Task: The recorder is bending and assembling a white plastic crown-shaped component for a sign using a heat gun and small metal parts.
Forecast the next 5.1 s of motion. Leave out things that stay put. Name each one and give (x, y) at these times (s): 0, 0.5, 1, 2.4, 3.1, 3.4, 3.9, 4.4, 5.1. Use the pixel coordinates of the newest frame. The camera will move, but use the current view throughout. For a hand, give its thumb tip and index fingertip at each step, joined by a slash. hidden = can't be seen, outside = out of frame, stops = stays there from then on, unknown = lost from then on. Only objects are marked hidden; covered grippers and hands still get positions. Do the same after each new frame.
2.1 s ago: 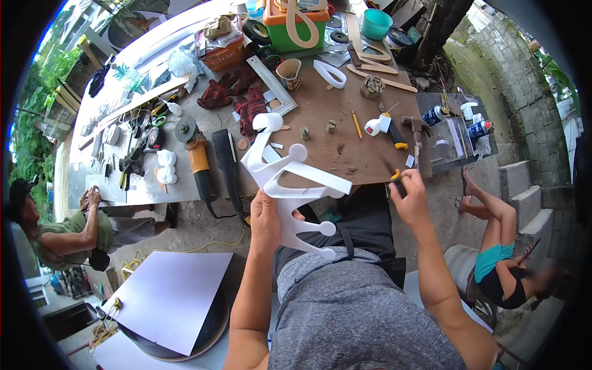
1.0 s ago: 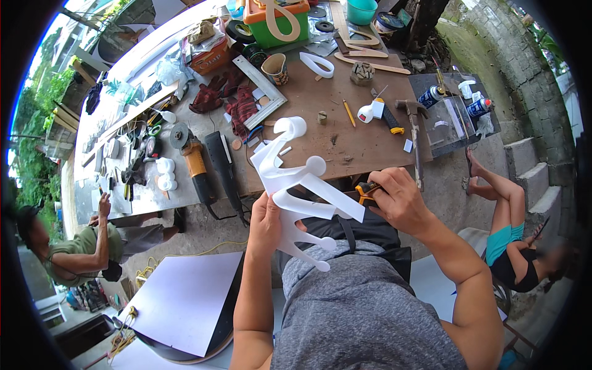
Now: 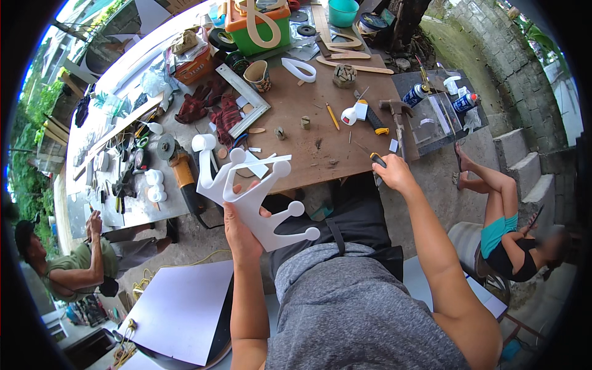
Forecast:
white plastic crown cutout: (254, 199) (255, 200) (251, 203) (257, 205) (197, 238) (189, 254) (187, 250) (152, 223) (169, 209)
yellow-handled pliers: (377, 159) (390, 151) (384, 149) (388, 153) stops
black flat iron: (209, 171) (209, 171) (209, 171) (209, 171) (209, 171) (209, 171) (207, 175) (215, 218) (243, 231)
thin metal rod: (362, 148) (349, 137) stops
left hand: (223, 201)/(240, 189) (224, 200)/(247, 192) (228, 205)/(241, 194) (243, 206)/(256, 197) (189, 245)/(194, 237) (185, 259)/(186, 251) (181, 255)/(181, 246) (144, 228)/(143, 218) (159, 214)/(162, 202)
right hand: (374, 164)/(383, 171) (384, 159)/(391, 155) (377, 158)/(388, 150) (331, 176)/(321, 165) (254, 202)/(253, 191) (223, 204)/(236, 187) (229, 193)/(238, 174) (287, 195)/(276, 192) (317, 211)/(296, 204)

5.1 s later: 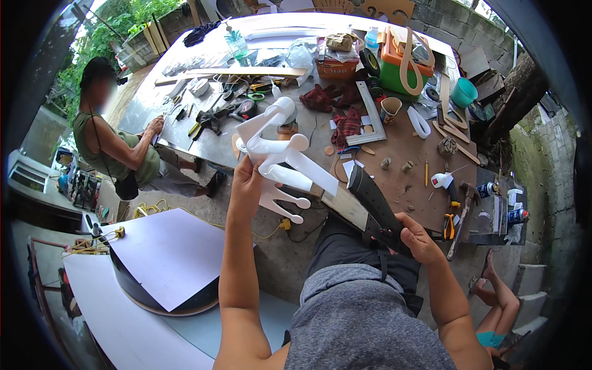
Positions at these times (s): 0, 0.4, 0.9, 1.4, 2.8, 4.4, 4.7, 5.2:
white plastic crown cutout: (274, 162) (296, 170) (309, 179) (315, 178) (317, 187) (326, 182) stops
black flat iron: (372, 211) (372, 208) (371, 213) (372, 217) (369, 234) (378, 229) stops
left hand: (263, 159)/(270, 152) (283, 167)/(290, 158) (299, 177)/(303, 171) (303, 176)/(308, 172) (301, 190)/(307, 186) (316, 182)/(320, 177) stops
right hand: (405, 231)/(384, 220) (405, 230)/(380, 221) (407, 237)/(378, 227) (412, 240)/(382, 226) (402, 257)/(386, 233) (417, 248)/(389, 239) stops

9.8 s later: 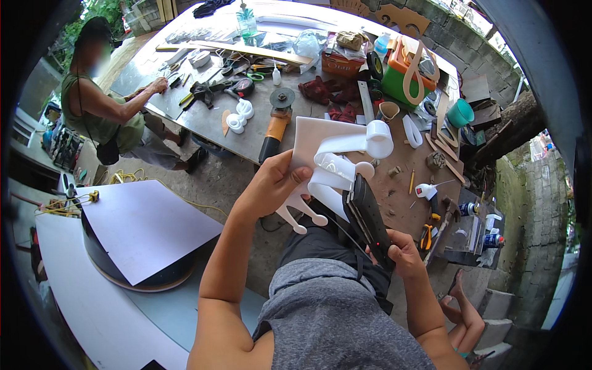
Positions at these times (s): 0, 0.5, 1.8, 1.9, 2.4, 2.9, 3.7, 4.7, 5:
white plastic crown cutout: (322, 168) (310, 160) (270, 198) (268, 200) (274, 185) (285, 176) (267, 192) (289, 180) (286, 180)
black flat iron: (367, 220) (354, 219) (317, 260) (317, 259) (329, 244) (336, 232) (317, 250) (336, 231) (334, 228)
left hand: (311, 168)/(314, 167) (297, 164)/(303, 155) (261, 199)/(275, 193) (262, 193)/(276, 189) (278, 178)/(288, 182) (282, 179)/(289, 172) (257, 181)/(273, 188) (285, 175)/(292, 156) (283, 168)/(294, 140)
right hand: (397, 251)/(369, 237) (381, 252)/(365, 233) (346, 290)/(349, 253) (347, 288)/(349, 251) (355, 277)/(355, 243) (360, 269)/(358, 238) (347, 279)/(351, 245) (359, 267)/(360, 234) (357, 265)/(359, 233)

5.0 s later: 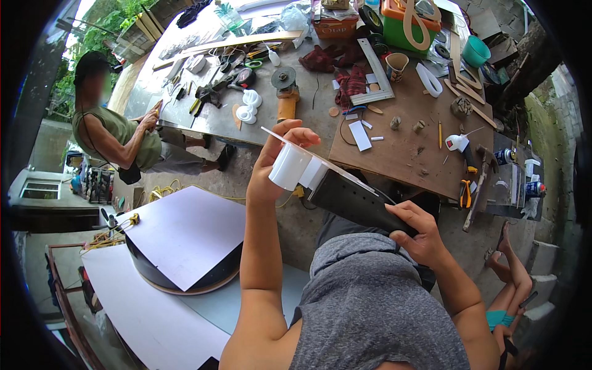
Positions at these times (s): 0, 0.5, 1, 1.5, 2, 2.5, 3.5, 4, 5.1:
white plastic crown cutout: (298, 164) (287, 169) (279, 185) (281, 188) (282, 183) (283, 183) (285, 179) (292, 169) (318, 152)
black flat iron: (359, 203) (345, 220) (334, 238) (333, 237) (338, 229) (339, 229) (341, 226) (350, 213) (362, 203)
left hand: (291, 153)/(298, 120) (265, 156)/(280, 125) (280, 206)/(280, 158) (280, 196)/(284, 179) (280, 178)/(291, 175) (283, 179)/(290, 175) (287, 175)/(295, 167) (292, 160)/(303, 152) (303, 155)/(305, 128)
right hand: (388, 239)/(386, 204) (378, 249)/(379, 214) (369, 260)/(368, 228) (370, 261)/(367, 228) (372, 255)/(370, 220) (372, 256)/(370, 221) (373, 254)/(370, 221) (379, 244)/(376, 214) (388, 236)/(386, 209)

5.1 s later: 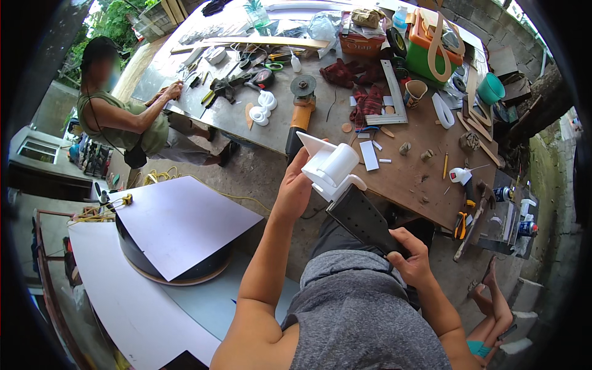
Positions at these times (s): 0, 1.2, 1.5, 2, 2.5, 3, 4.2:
white plastic crown cutout: (329, 166) (292, 189) (287, 190) (279, 193) (307, 178) (326, 169) (316, 167)
black flat iron: (364, 222) (346, 242) (341, 244) (335, 249) (355, 229) (366, 220) (357, 214)
left hand: (315, 166)/(319, 140) (293, 177)/(307, 154) (294, 181)/(304, 156) (284, 190)/(295, 166) (300, 179)/(315, 161) (311, 170)/(320, 157) (307, 172)/(314, 156)
right hand: (385, 257)/(386, 231) (369, 271)/(372, 240) (367, 272)/(370, 242) (363, 276)/(366, 245) (381, 263)/(379, 235) (389, 255)/(382, 233) (380, 245)/(372, 225)

